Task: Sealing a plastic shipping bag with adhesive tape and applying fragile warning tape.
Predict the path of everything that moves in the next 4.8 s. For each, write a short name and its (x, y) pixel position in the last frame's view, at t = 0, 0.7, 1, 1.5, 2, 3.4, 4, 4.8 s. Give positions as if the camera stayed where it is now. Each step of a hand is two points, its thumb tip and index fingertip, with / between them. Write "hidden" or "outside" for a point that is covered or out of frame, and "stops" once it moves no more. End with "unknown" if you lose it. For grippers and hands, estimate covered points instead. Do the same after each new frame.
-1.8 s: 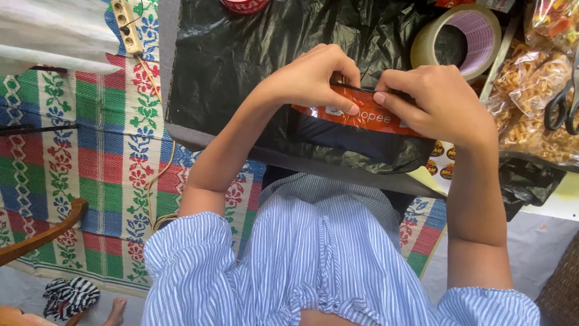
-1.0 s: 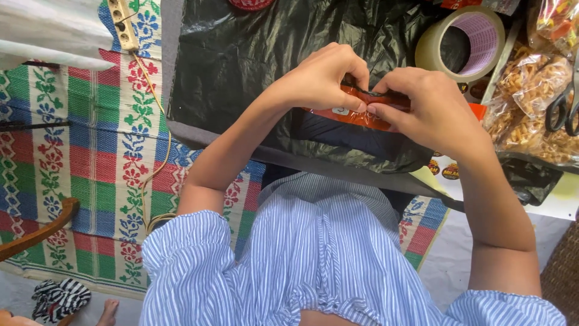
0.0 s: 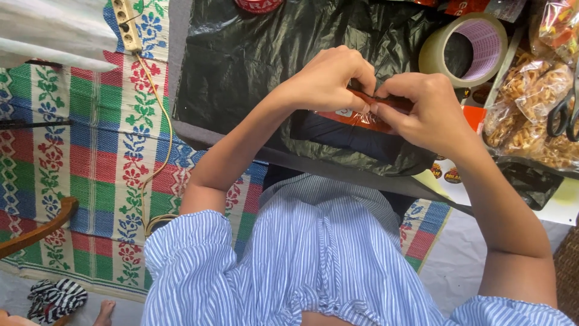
left hand: (369, 109)/(356, 105) (373, 94)/(364, 102) (369, 93)/(363, 105) (368, 90)/(364, 102) (365, 90)/(347, 96) (377, 100)/(372, 107) (377, 96)/(372, 106) (379, 98)/(364, 101)
right hand: (379, 104)/(384, 110) (378, 100)/(385, 102) (378, 99)/(388, 107) (384, 94)/(384, 106) (375, 107)/(387, 105) (382, 100)/(381, 107) (385, 97)/(384, 108) (392, 94)/(385, 102)

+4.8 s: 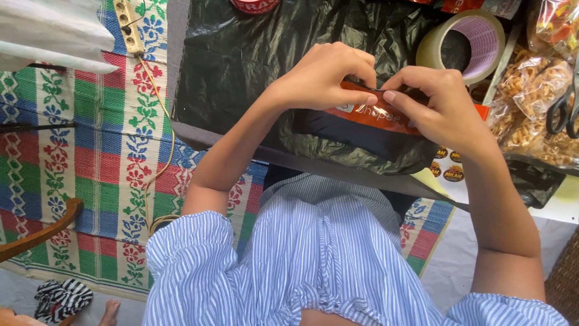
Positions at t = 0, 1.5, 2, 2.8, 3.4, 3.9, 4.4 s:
small black plastic-wrapped parcel: (355, 120) (346, 119) (337, 116) (393, 144) (419, 154) (386, 150) (358, 130)
orange Shopee tape roll: (480, 112) (480, 112) (469, 130) outside outside outside outside
left hand: (375, 96)/(360, 99) (351, 65)/(335, 81) (371, 95)/(359, 86) (450, 129)/(443, 115) (446, 145)/(428, 138) (416, 143)/(392, 134) (389, 119)/(369, 113)
right hand: (388, 92)/(381, 101) (500, 64)/(485, 56) (437, 136)/(451, 91) (517, 147)/(552, 97) (542, 159)/(532, 79) (564, 145)/(542, 80) (513, 132)/(520, 78)

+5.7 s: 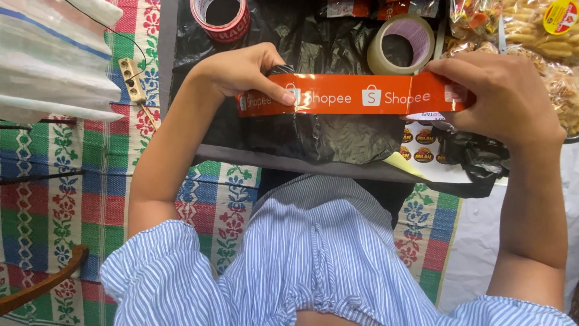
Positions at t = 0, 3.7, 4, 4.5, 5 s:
small black plastic-wrapped parcel: (271, 110) (282, 111) stops
orange Shopee tape roll: (447, 91) hidden (351, 49) (345, 61) (346, 62)
left hand: (288, 102)/(282, 103) (257, 122)/(243, 81) (249, 120)/(240, 82) (247, 121)/(237, 82) (249, 123)/(235, 81)

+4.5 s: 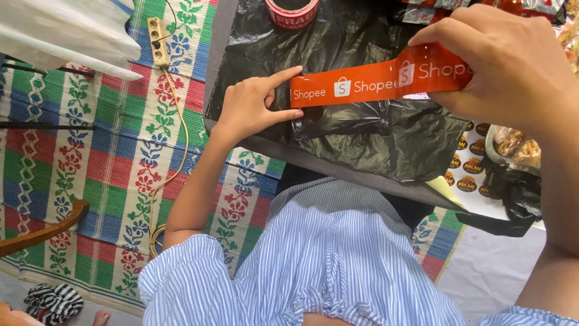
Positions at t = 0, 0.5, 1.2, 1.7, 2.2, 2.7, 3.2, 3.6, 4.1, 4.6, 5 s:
orange Shopee tape roll: (436, 70) (431, 69) (426, 71) (424, 74) (420, 76) (415, 79) (415, 84) (420, 85) stops
left hand: (301, 111)/(298, 68) (300, 113)/(295, 66) (300, 114)/(295, 66) (299, 114)/(295, 66) (299, 114)/(295, 66) (300, 115)/(295, 66) (296, 103)/(288, 61) (332, 124)/(302, 76) (337, 131)/(303, 77) (334, 121)/(290, 72) (336, 129)/(297, 78)
right hand: (443, 85)/(418, 40) (435, 85)/(414, 44) (434, 84)/(413, 52) (431, 85)/(411, 55) (428, 87)/(408, 58) (421, 86)/(404, 62) (428, 91)/(407, 66) (426, 72)/(412, 53) (428, 81)/(417, 65) (428, 87)/(416, 68) (425, 87)/(415, 67)

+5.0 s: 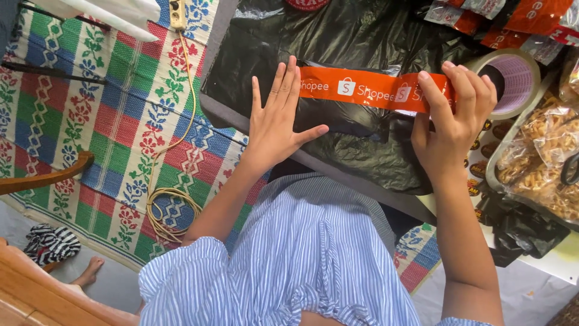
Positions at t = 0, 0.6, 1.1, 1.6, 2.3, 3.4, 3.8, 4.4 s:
small black plastic-wrapped parcel: (342, 101) (343, 101) (341, 103) (342, 97) (339, 97) (348, 126) (344, 134) (335, 134)
orange Shopee tape roll: (425, 93) (426, 93) (427, 95) (427, 92) (429, 94) (452, 123) (445, 125) (437, 125)
left hand: (329, 128)/(297, 66) (355, 126)/(326, 66) (370, 124)/(346, 62) (386, 126)/(366, 65) (401, 129)/(393, 65) (400, 120)/(394, 115) (392, 129)/(378, 119) (379, 132)/(368, 119)
right hand: (429, 99)/(421, 75) (430, 100)/(422, 76) (430, 101)/(423, 77) (429, 98)/(423, 75) (433, 101)/(425, 76) (465, 114)/(459, 102) (458, 112)/(449, 103) (451, 114)/(434, 102)

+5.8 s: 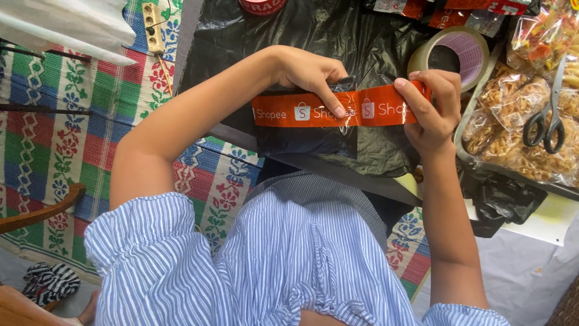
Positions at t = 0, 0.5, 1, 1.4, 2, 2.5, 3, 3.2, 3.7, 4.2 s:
orange Shopee tape roll: (403, 103) (403, 99) (400, 88) stops
black-handled scissors: (551, 110) (551, 110) (551, 110) (549, 112) (519, 150) (381, 177) (368, 149) (364, 145) (361, 141) (360, 142)
left hand: (342, 115)/(342, 113) (357, 106)/(341, 94) (353, 101)/(350, 101) (353, 101)/(348, 102) (348, 100)/(343, 93) (349, 101)/(343, 96) (349, 103)/(348, 100) stops
right hand: (403, 87)/(399, 81) (409, 82)/(405, 74) (426, 99)/(437, 60) (540, 136)/(560, 118) (483, 176)/(510, 155) (378, 196)/(377, 179) (369, 167)/(361, 155) (364, 164)/(360, 152) (359, 159)/(358, 150) (358, 158)/(358, 152)

